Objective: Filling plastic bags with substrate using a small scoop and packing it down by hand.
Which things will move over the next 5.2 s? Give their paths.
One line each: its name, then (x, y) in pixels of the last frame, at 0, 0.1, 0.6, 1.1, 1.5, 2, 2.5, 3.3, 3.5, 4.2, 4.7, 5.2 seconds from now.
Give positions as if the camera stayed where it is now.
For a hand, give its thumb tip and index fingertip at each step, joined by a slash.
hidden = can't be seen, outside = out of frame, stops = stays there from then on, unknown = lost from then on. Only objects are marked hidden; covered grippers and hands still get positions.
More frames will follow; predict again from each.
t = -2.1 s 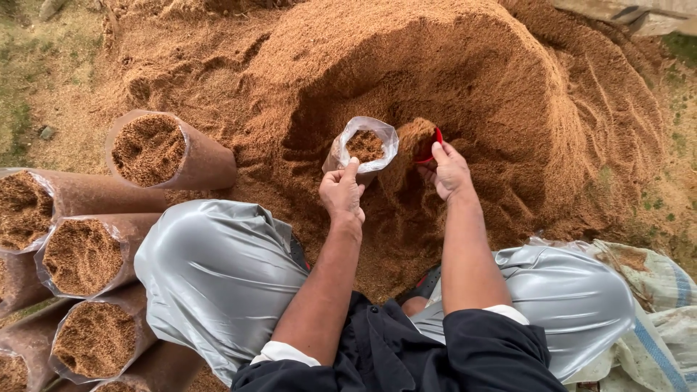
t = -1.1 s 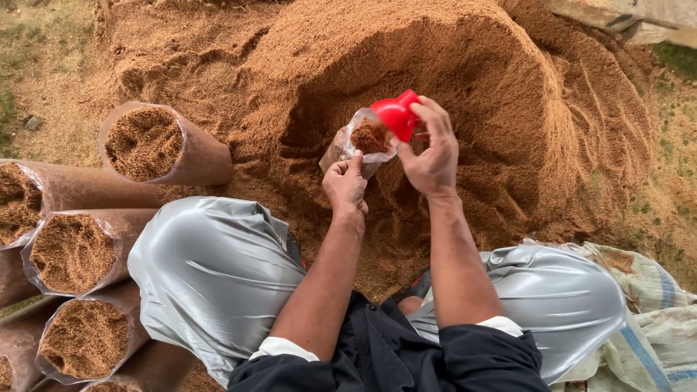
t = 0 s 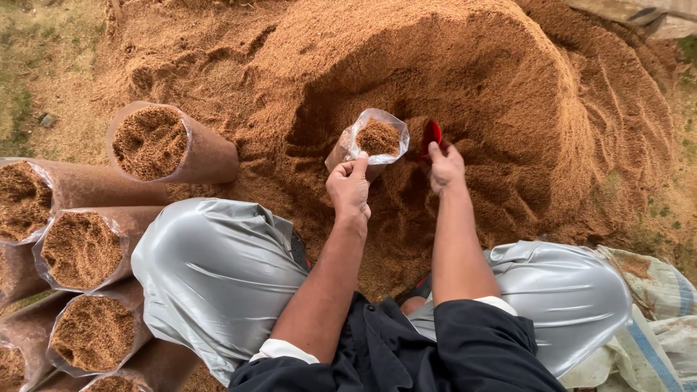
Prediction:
clear plastic bag of substrate: (370, 143) (371, 143) (368, 140) (365, 141) (372, 144) (366, 153) (360, 142) (357, 142) (355, 144) (350, 152) (350, 148) (343, 158)
small red plastic scoop: (431, 137) (438, 132) (408, 119) (393, 121) (436, 144) (429, 153) (421, 163) stops
left hand: (362, 156)/(358, 167) (363, 156)/(359, 167) (362, 154)/(361, 165) (360, 154)/(359, 165) (358, 156)/(353, 167) (348, 150)/(341, 147) (337, 151)/(339, 152) (337, 144)/(340, 143) (337, 144)/(337, 142) (345, 182)/(346, 186) (335, 176)/(346, 188) (337, 176)/(340, 192)
right hand: (434, 143)/(439, 140) (442, 134)/(446, 130) (405, 129)/(421, 108) (392, 141)/(404, 116) (440, 148)/(455, 149) (371, 175)/(392, 139) (355, 183)/(350, 155) (358, 170)/(345, 151) (354, 180)/(342, 153) (363, 182)/(347, 176) (366, 193)/(341, 171) (374, 176)/(344, 151)

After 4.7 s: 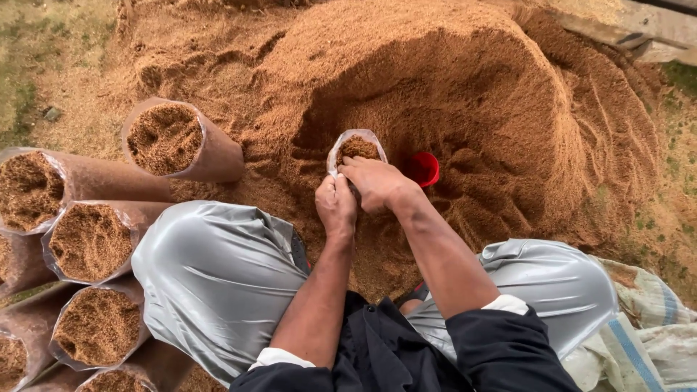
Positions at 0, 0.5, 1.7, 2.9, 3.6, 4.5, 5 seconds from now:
clear plastic bag of substrate: (355, 152) (348, 162) (368, 163) (371, 165) (362, 156) (363, 162) (367, 156)
small red plastic scoop: (421, 169) (421, 169) (421, 169) (421, 169) (421, 169) (417, 172) (524, 216)
left hand: (340, 179)/(350, 191) (342, 179)/(344, 195) (380, 157)/(388, 158) (345, 151)/(342, 160) (338, 154)/(339, 163) (357, 174)/(344, 161) (358, 166)/(345, 154)
right hand: (369, 197)/(345, 175) (378, 180)/(350, 155) (399, 168)/(398, 174) (405, 150)/(407, 153) (352, 210)/(344, 164) (420, 171)/(440, 173) (517, 203)/(528, 222)

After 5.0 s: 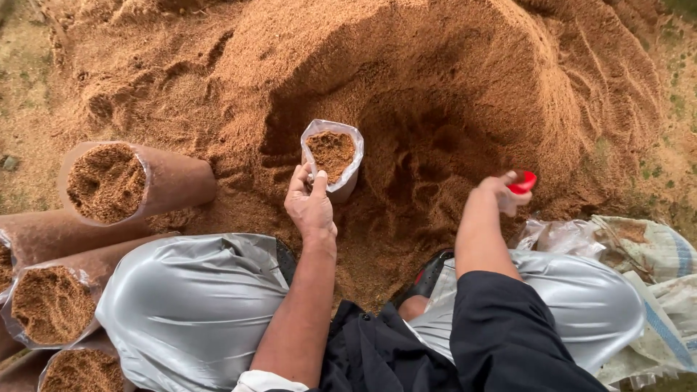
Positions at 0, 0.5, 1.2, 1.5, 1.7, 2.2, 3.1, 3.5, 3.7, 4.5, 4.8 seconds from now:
small red plastic scoop: (522, 182) (483, 139) (571, 174) (540, 137) (483, 120) (566, 178) (470, 100) (520, 196) (488, 166) (479, 135) (440, 127)
left hand: (324, 172)/(309, 160) (325, 169)/(310, 158) (325, 168)/(315, 154) (326, 168)/(316, 154) (327, 166)/(316, 153) (320, 167)/(306, 158) (320, 166)/(307, 157) (320, 168)/(307, 159) (319, 169)/(308, 160) (322, 171)/(308, 167) (320, 172)/(308, 177)
right hand: (513, 168)/(528, 187) (468, 139)/(491, 137) (554, 171)/(575, 179) (522, 138)/(539, 127) (471, 139)/(489, 109) (558, 169)/(579, 186) (452, 112)/(471, 94) (506, 195)/(535, 206) (467, 164)/(497, 166) (458, 135)/(488, 129) (428, 131)/(446, 121)

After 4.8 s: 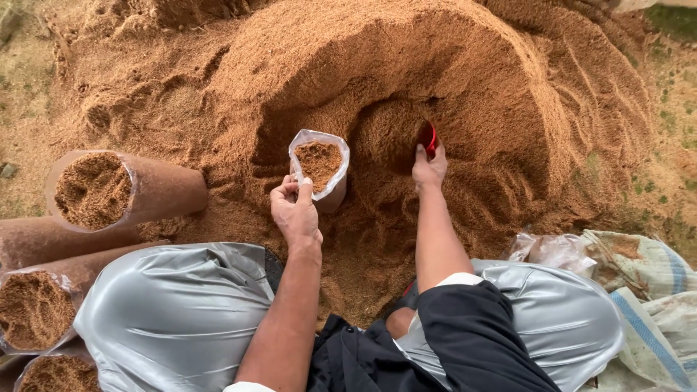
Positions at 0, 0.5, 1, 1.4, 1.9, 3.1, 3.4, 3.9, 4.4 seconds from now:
small red plastic scoop: (428, 139) (433, 133) (369, 138) (337, 152) (386, 140) (429, 170) stops
left hand: (308, 183)/(296, 188) (311, 184)/(305, 187) (315, 177)/(310, 180) (316, 174)/(311, 177) (309, 179)/(305, 183) (298, 187)/(298, 192) (297, 186)/(297, 193) (293, 180)/(293, 188) (299, 181)/(299, 188)
right hand: (418, 143)/(435, 134) (434, 133)/(440, 132) (380, 141)/(387, 131) (337, 165)/(354, 130) (385, 150)/(401, 124) (326, 209)/(310, 170) (326, 205)/(305, 174) (319, 192)/(311, 176) (326, 199)/(302, 164)

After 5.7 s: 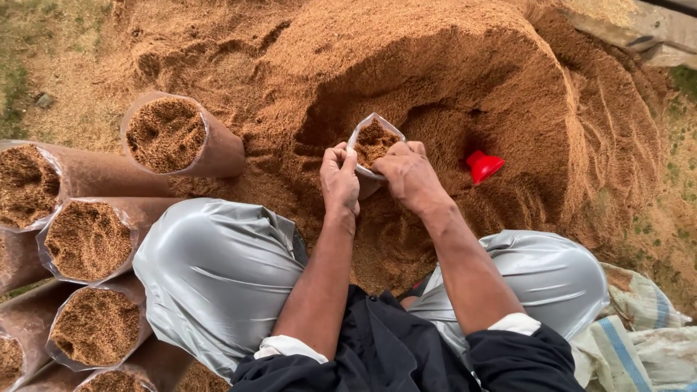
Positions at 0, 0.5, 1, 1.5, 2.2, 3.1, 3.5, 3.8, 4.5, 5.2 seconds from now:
clear plastic bag of substrate: (374, 148) (374, 153) (371, 151) (371, 147) (372, 145) (365, 157) (369, 154) (371, 160) (372, 177) (375, 171)
left hand: (352, 154)/(350, 162) (354, 155)/(351, 164) (351, 156)/(350, 166) (353, 157)/(353, 166) (353, 155)/(350, 164) (361, 180)/(354, 190) (358, 165)/(344, 173) (357, 173)/(349, 174) (357, 154)/(363, 157) (361, 154)/(364, 152)
right hand: (380, 174)/(384, 178) (381, 167)/(383, 178) (371, 169)/(368, 161) (376, 188)/(371, 145) (375, 179)/(367, 165) (384, 183)/(377, 185) (363, 188)/(370, 183) (381, 175)/(383, 182) (388, 204)/(376, 166) (372, 208)/(356, 179)

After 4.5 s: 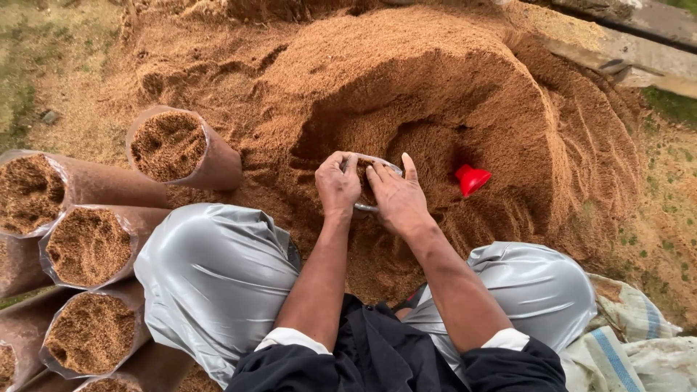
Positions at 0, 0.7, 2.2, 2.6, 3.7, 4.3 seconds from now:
clear plastic bag of substrate: (368, 180) (371, 174) (368, 172) (370, 168) (371, 161) (375, 155)
small red plastic scoop: (472, 179) (472, 179) (472, 171) (462, 161) (524, 190) (480, 151)
left hand: (353, 157)/(358, 159) (357, 157)/(360, 155) (363, 172)/(335, 179) (368, 171)/(336, 175) (378, 175)/(337, 168) (377, 166)/(338, 163)
right hand: (384, 206)/(372, 170) (369, 211)/(353, 182) (471, 174)/(480, 178) (465, 172)/(471, 172) (517, 180)/(535, 190) (476, 149)/(487, 148)

